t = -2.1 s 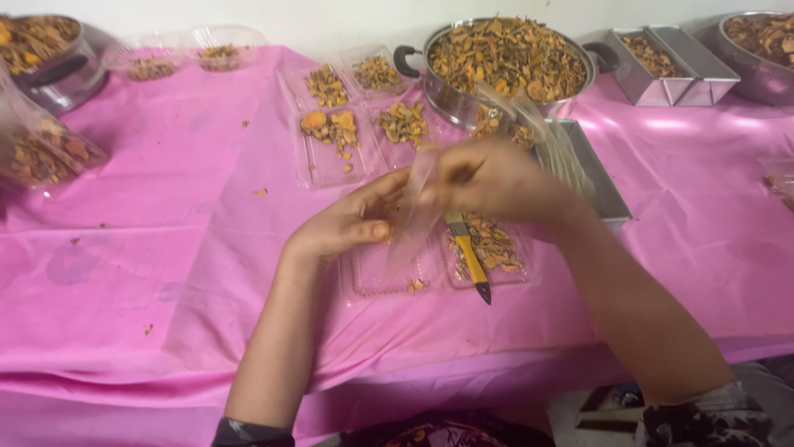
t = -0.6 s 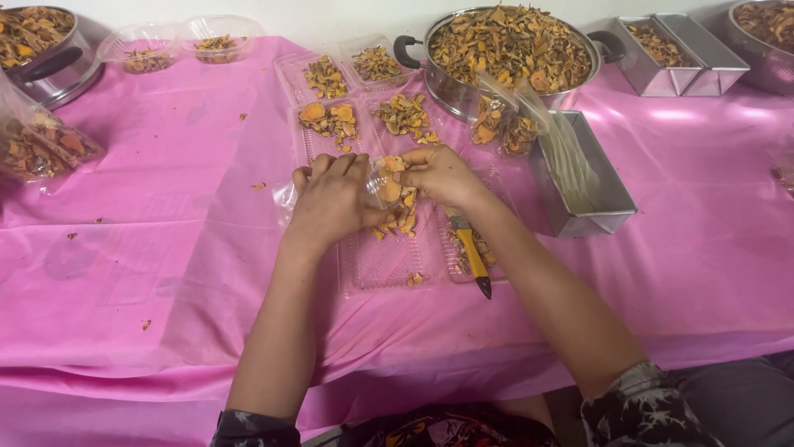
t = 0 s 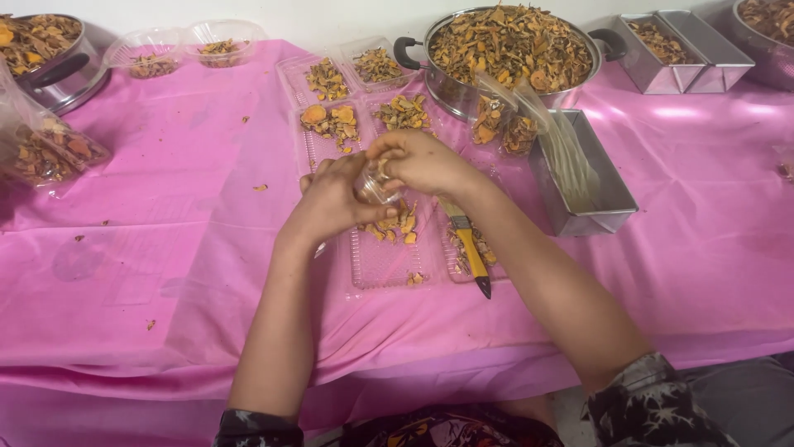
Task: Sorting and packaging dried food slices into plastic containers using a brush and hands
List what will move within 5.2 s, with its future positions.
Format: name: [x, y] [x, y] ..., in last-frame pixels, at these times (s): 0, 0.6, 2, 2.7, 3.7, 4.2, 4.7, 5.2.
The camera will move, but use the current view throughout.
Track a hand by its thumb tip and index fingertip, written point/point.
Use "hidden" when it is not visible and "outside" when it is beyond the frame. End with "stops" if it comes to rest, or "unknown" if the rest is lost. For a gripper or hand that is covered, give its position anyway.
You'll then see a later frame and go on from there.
small clear zip bag: [366, 192] [333, 171] [352, 190] [332, 193] [334, 182] [326, 174] [348, 206] [322, 188]
left hand: [398, 215]/[365, 157] [332, 173]/[356, 142] [394, 202]/[360, 140] [361, 212]/[329, 163] [348, 182]/[337, 126] [357, 185]/[321, 133] [379, 224]/[355, 163] [355, 168]/[327, 130]
right hand: [385, 171]/[364, 153] [380, 95]/[345, 88] [376, 151]/[355, 137] [382, 225]/[372, 223] [382, 122]/[354, 112] [406, 247]/[402, 246] [401, 187]/[388, 187] [398, 201]/[390, 195]

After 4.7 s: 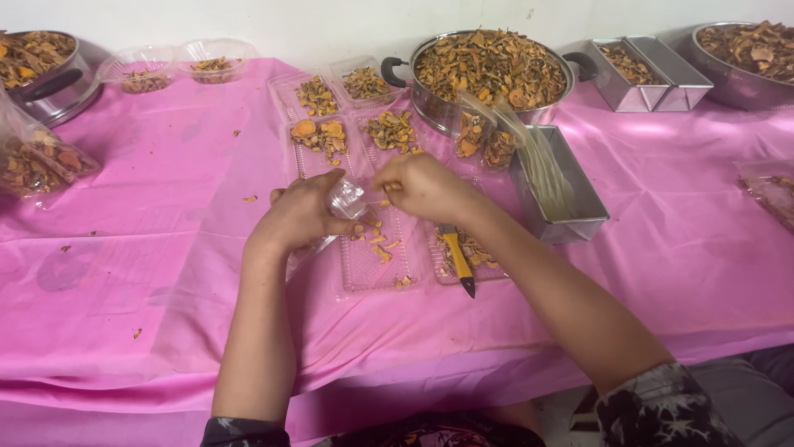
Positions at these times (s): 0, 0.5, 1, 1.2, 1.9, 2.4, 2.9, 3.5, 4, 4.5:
small clear zip bag: [335, 214] [309, 196] [312, 193] [312, 192] [315, 190] [341, 210] [311, 190] [327, 216] [318, 192] [320, 192]
left hand: [365, 231]/[343, 172] [342, 176]/[315, 141] [343, 180]/[317, 149] [340, 175]/[316, 153] [347, 186]/[315, 147] [376, 231]/[359, 166] [338, 184]/[310, 134] [356, 233]/[337, 169] [349, 198]/[322, 136] [352, 206]/[315, 149]
right hand: [387, 195]/[374, 195] [384, 209]/[377, 204] [360, 225]/[358, 211] [351, 248]/[346, 233] [381, 256]/[370, 252] [363, 191]/[354, 186] [384, 233]/[361, 221] [367, 185]/[358, 184] [376, 191]/[366, 189] [382, 248]/[391, 247]

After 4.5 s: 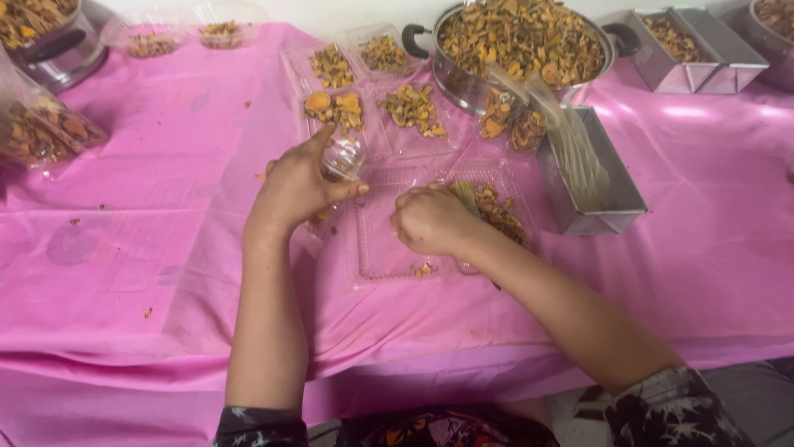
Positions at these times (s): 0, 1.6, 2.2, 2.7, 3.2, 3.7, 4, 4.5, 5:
small clear zip bag: [337, 174] hidden [534, 378] [502, 368] [514, 385] [511, 251] [491, 103] [467, 98] [467, 98]
left hand: [371, 190]/[333, 127] [356, 229]/[408, 157] [529, 354]/[541, 335] [497, 327]/[503, 323] [521, 354]/[503, 360] [441, 322]/[420, 240] [388, 298]/[388, 277] [375, 289]/[374, 273] [373, 286]/[367, 281]

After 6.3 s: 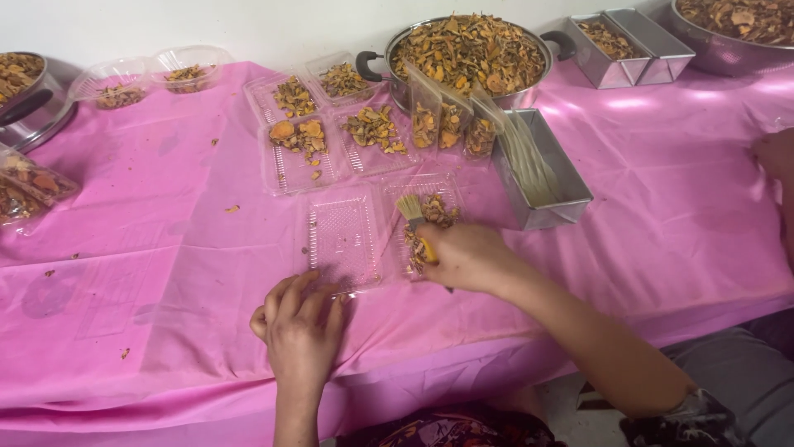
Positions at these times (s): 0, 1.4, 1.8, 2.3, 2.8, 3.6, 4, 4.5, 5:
yellow-handled brush: [423, 238] [364, 215] [356, 239] [329, 212] [315, 228] [344, 212] [402, 188] [450, 168] [457, 175]
clear plastic tray: [344, 243] [336, 247] [333, 251] [333, 255] [335, 253] [335, 253] [319, 249] stops
left hand: [339, 301]/[334, 295] [284, 218]/[288, 227] [283, 221]/[288, 232] [287, 222]/[289, 239] [286, 222]/[289, 239] [288, 223]/[290, 238] [282, 217]/[281, 220] [420, 262]/[410, 243] [400, 208]/[407, 203]
right hand: [427, 270]/[434, 248] [357, 215]/[356, 208] [348, 232]/[347, 227] [354, 202]/[345, 196] [334, 219]/[328, 215] [361, 196]/[355, 202] [455, 133]/[445, 151] [470, 114]/[473, 135] [493, 113]/[482, 140]

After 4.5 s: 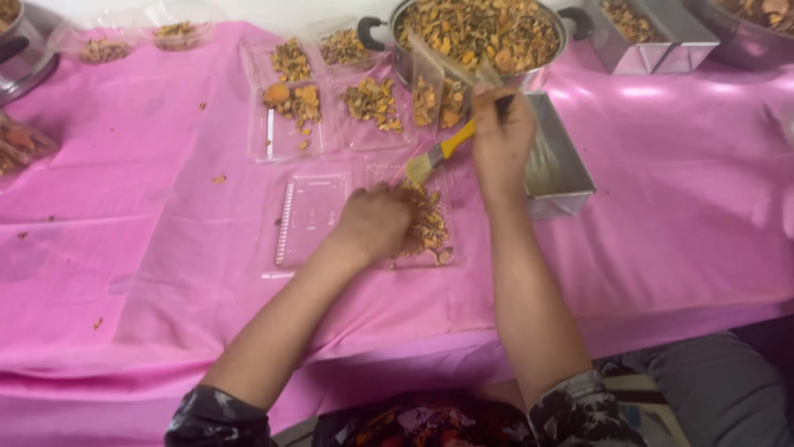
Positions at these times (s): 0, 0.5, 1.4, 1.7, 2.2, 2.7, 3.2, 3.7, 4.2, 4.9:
yellow-handled brush: [454, 142] [461, 150] [439, 170] [445, 172] [446, 160] [447, 135] [437, 166] [444, 154] [463, 146] [462, 205]
round orange dried slice: hidden [419, 230] [419, 230] [419, 230] [419, 230] [419, 230] [419, 230] [419, 230] [403, 208] [380, 176]
left hand: [417, 241]/[408, 221] [399, 184]/[407, 178] [387, 166]/[388, 156] [385, 159]/[385, 150] [313, 200]/[314, 192] [390, 185]/[390, 190] [351, 157]/[353, 159] [415, 234]/[408, 227] [417, 214]/[408, 217] [377, 178]/[377, 178]
right hand: [480, 85]/[481, 108] [505, 85]/[490, 114] [478, 118]/[469, 147] [480, 119]/[471, 145] [481, 103]/[473, 140] [490, 103]/[464, 119] [465, 111]/[448, 138] [477, 101]/[460, 131] [506, 95]/[482, 122] [509, 191]/[478, 202]

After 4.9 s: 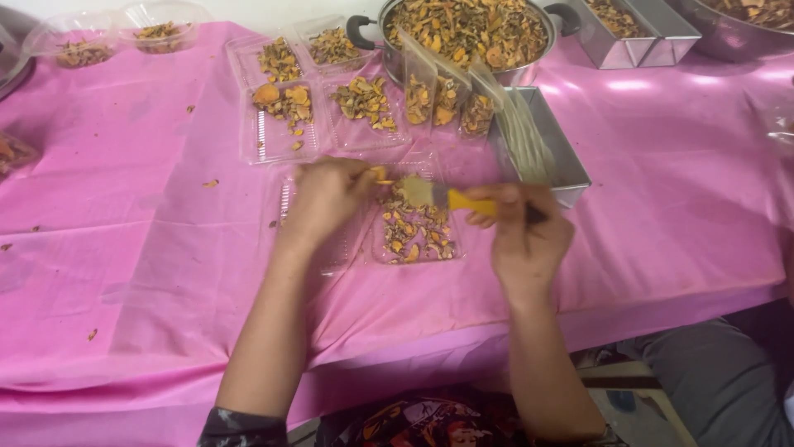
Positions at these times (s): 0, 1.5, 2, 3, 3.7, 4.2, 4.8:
yellow-handled brush: [466, 201] [497, 207] [504, 207] [504, 207] [513, 212] [486, 213] [499, 232]
round orange dried slice: [378, 175] hidden [298, 236] stops
left hand: [376, 177]/[375, 178] [343, 200]/[347, 198] [407, 213]/[407, 213] [335, 220]/[330, 216] [396, 229]/[397, 231] [406, 194]/[410, 187] [414, 239]/[412, 230]
right hand: [514, 186]/[481, 198] [557, 203]/[530, 209] [564, 204]/[538, 209] [557, 205]/[533, 209] [568, 207]/[542, 213] [523, 226]/[504, 227] [546, 227]/[527, 234]

